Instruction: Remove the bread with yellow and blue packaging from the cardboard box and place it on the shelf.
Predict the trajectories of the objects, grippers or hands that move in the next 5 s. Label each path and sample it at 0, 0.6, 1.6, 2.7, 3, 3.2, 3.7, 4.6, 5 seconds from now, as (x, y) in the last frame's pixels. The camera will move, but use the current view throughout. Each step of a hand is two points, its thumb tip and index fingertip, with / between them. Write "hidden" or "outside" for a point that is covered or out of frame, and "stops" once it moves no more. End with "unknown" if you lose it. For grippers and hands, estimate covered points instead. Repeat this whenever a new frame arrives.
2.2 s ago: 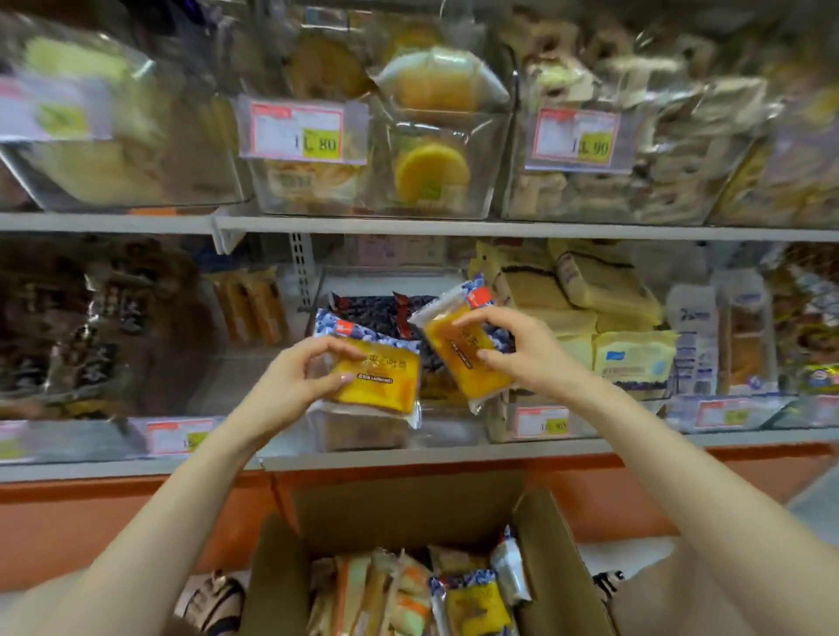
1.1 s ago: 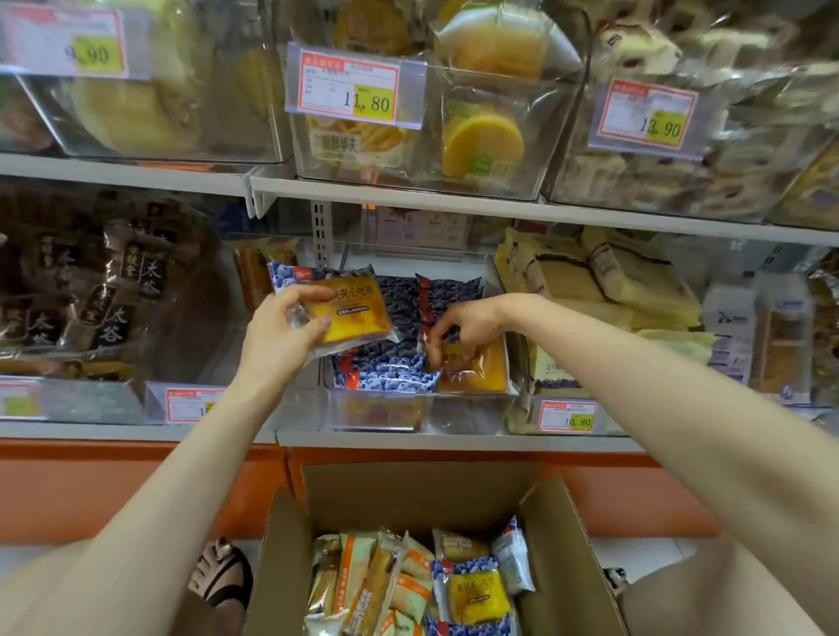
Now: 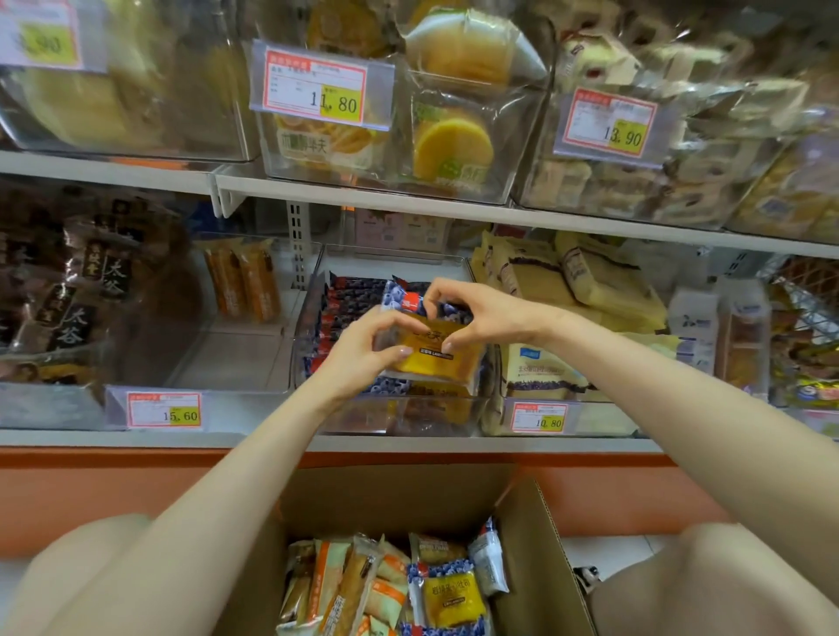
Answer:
yellow and blue bread packet: (433, 344) (442, 354) (442, 373) (442, 370) (442, 370) (440, 365) (441, 367) (444, 369) (441, 377)
left hand: (412, 350)/(428, 331) (384, 383)/(384, 368) (367, 365)/(368, 349) (362, 371)/(367, 370) (364, 373)/(366, 372) (359, 382)/(366, 382) (368, 379)/(372, 378) (374, 374)/(378, 372) (396, 370)/(402, 321)
right hand: (439, 347)/(432, 318) (444, 362)/(423, 348) (446, 387)/(423, 377) (452, 382)/(433, 373) (450, 382)/(428, 375) (451, 373)/(429, 367) (451, 364)/(426, 366) (458, 373)/(435, 373) (455, 371)/(426, 368)

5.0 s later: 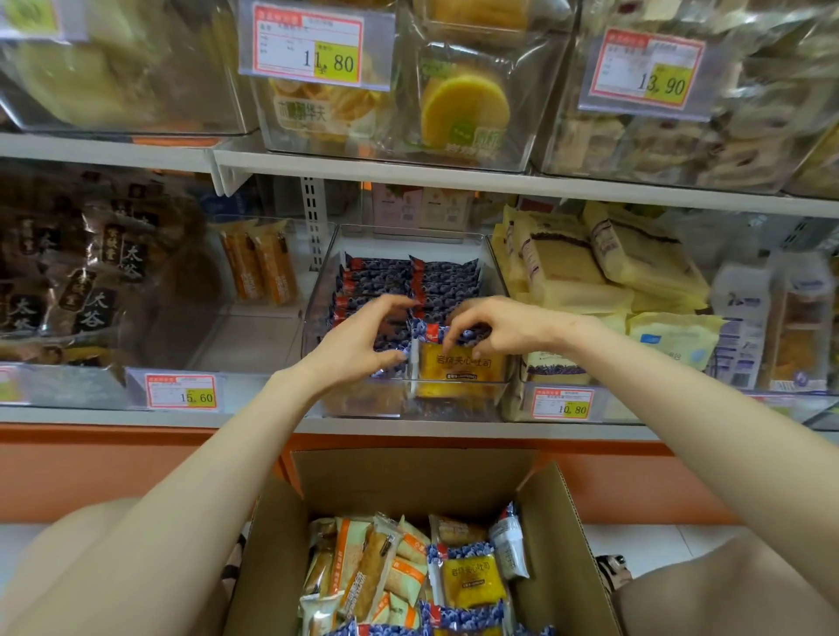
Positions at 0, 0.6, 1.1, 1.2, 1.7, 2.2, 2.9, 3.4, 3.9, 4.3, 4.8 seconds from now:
yellow and blue bread packet: (456, 361) (457, 380) (454, 361) (452, 371) (448, 390) stops
left hand: (409, 353)/(415, 302) (420, 359)/(432, 354) (405, 328)/(425, 331) (411, 332)/(432, 336) (418, 366)/(427, 363) (394, 356)/(396, 344) (398, 347)/(397, 326) (403, 355)/(412, 326) (414, 507)/(427, 492) (430, 611)/(434, 594) (442, 621)/(439, 608)
right hand: (471, 354)/(441, 351) (480, 356)/(441, 366) (484, 347)/(452, 343) (485, 359)/(457, 355) (481, 370)/(452, 378) (487, 352)/(461, 348) (450, 355)/(432, 332) (438, 361)/(421, 330) (498, 526)/(476, 505) (523, 569)/(504, 549) (512, 554)/(496, 539)

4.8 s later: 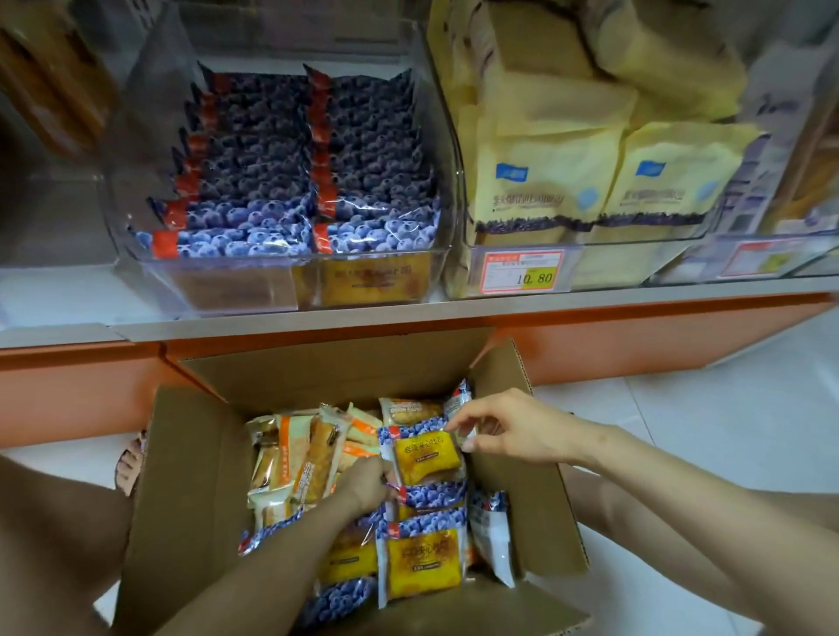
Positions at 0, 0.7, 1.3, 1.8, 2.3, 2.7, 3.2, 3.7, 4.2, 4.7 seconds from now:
yellow and blue bread packet: (430, 500) (446, 500) (499, 451) (500, 448) (510, 392) (444, 171) (379, 179) (326, 174) (292, 114) (238, 77)
yellow and blue bread packet: (422, 559) (422, 559) (437, 543) (426, 522) (350, 481) (178, 144) (238, 13) (243, 41) (226, 7) (226, 7)
left hand: (395, 495)/(392, 485) (408, 438)/(405, 432) (420, 552)/(417, 513) (404, 524)/(430, 489) (297, 460)/(346, 404) (151, 161)/(132, 66) (197, 14)/outside (197, 28)/outside (207, 118)/(179, 64) (138, 154)/(115, 113)
right hand: (458, 444)/(442, 430) (456, 485)/(417, 465) (490, 439)/(459, 424) (488, 432)/(453, 420) (495, 354)/(456, 321) (451, 182)/(430, 100) (389, 204)/(347, 150) (349, 202)/(298, 141) (326, 134)/(275, 71) (253, 86)/(195, 62)

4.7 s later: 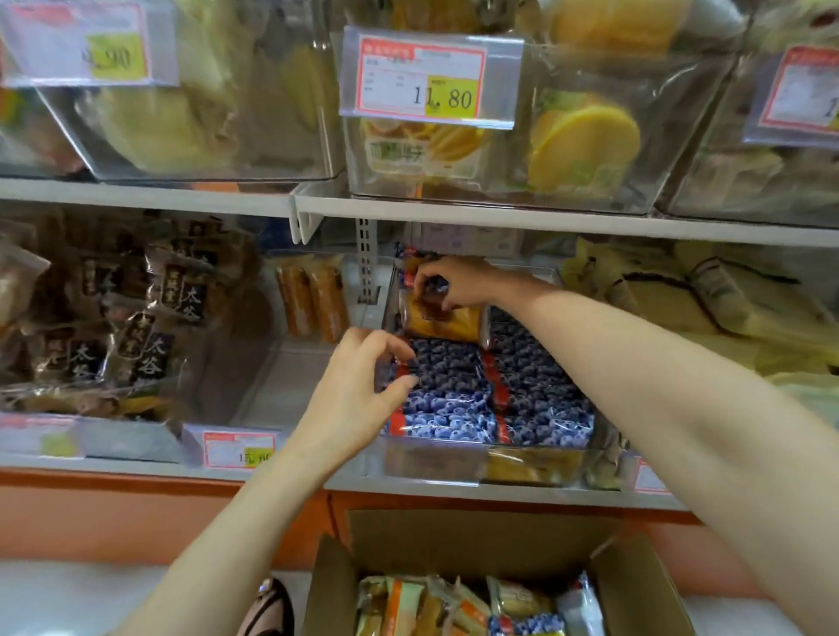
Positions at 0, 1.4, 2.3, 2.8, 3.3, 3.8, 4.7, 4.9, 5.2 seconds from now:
yellow and blue bread packet: hidden outside outside outside outside outside (675, 509) (645, 462) (596, 427)
yellow and blue bread packet: outside outside outside outside outside outside (499, 465) (475, 349) (455, 316)
left hand: (416, 374)/(415, 354) outside outside/(480, 633) (529, 600)/(526, 593) outside outside (473, 450)/(474, 427) (450, 343)/(456, 320) (436, 314)/(443, 299)
right hand: (446, 310)/(416, 298) outside/(542, 613) outside/(520, 573) outside/(531, 556) (591, 613)/(552, 545) (599, 613)/(561, 548) (668, 471)/(689, 443) (646, 429)/(662, 407) (602, 399)/(615, 379)

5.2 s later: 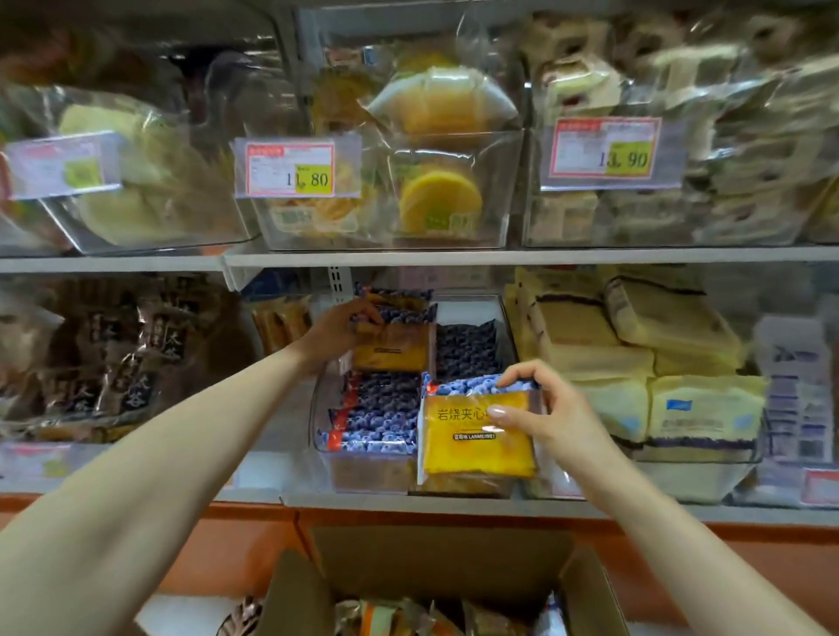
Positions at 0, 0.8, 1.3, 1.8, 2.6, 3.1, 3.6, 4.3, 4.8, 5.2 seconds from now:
yellow and blue bread packet: (478, 430) (381, 361) (379, 359) (380, 363) (383, 353) stops
yellow and blue bread packet: (392, 342) (386, 325) stops
yellow and blue bread packet: (551, 618) (551, 618) (551, 618) (551, 618) (551, 618) (551, 618) (551, 618) (552, 630) outside outside
left hand: (377, 342)/(380, 329) (359, 394)/(363, 368) (363, 410)/(380, 381) (376, 396)/(387, 372) outside/(462, 606) outside outside outside outside/(569, 634) outside
right hand: (487, 406)/(498, 388) (384, 364)/(391, 332) (386, 359)/(435, 309) (395, 360)/(433, 310) (528, 619)/(506, 578) (562, 624)/(545, 580) (555, 628)/(540, 594) outside (645, 635)/(615, 611) (646, 632)/(616, 610)

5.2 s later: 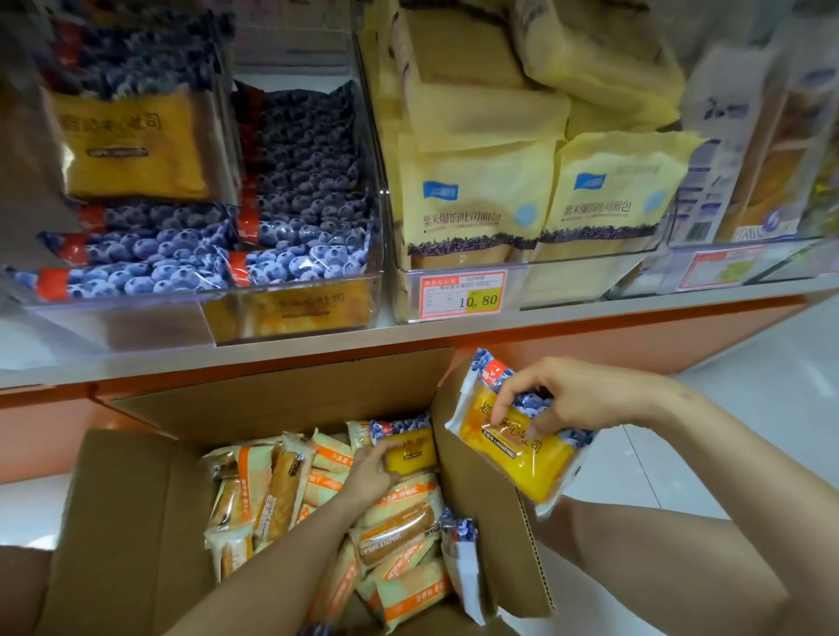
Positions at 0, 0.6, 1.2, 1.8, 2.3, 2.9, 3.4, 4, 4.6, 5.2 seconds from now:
yellow and blue bread packet: (519, 434) (496, 438) (405, 356) (287, 167) (282, 63) (294, 115) (294, 115) (294, 115) (294, 115) hidden
yellow and blue bread packet: (404, 446) (386, 444) (241, 420) (162, 176) (151, 172) (135, 166) stops
yellow and blue bread packet: outside outside outside outside outside outside outside (305, 626) (254, 509) (39, 352)
yellow and blue bread packet: (461, 565) (461, 565) (461, 565) (461, 565) (461, 565) (461, 565) (461, 565) (449, 583) (360, 486) (291, 115)
left hand: (398, 477)/(404, 443) (388, 465)/(388, 433) (196, 468)/(204, 416) (104, 198)/(53, 106) (86, 164)/(69, 121) (123, 279)/(134, 273) (293, 633)/(294, 580) (296, 635)/(305, 601) (265, 505)/(258, 482) (42, 326)/(39, 281)
right hand: (514, 435)/(487, 421) (485, 444)/(455, 431) (429, 373)/(377, 335) (294, 178)/(235, 111) (280, 31)/outside (211, 285)/(147, 259) (421, 587)/(389, 561) (446, 549)/(436, 548) (373, 468)/(364, 450) (278, 58)/(300, 6)

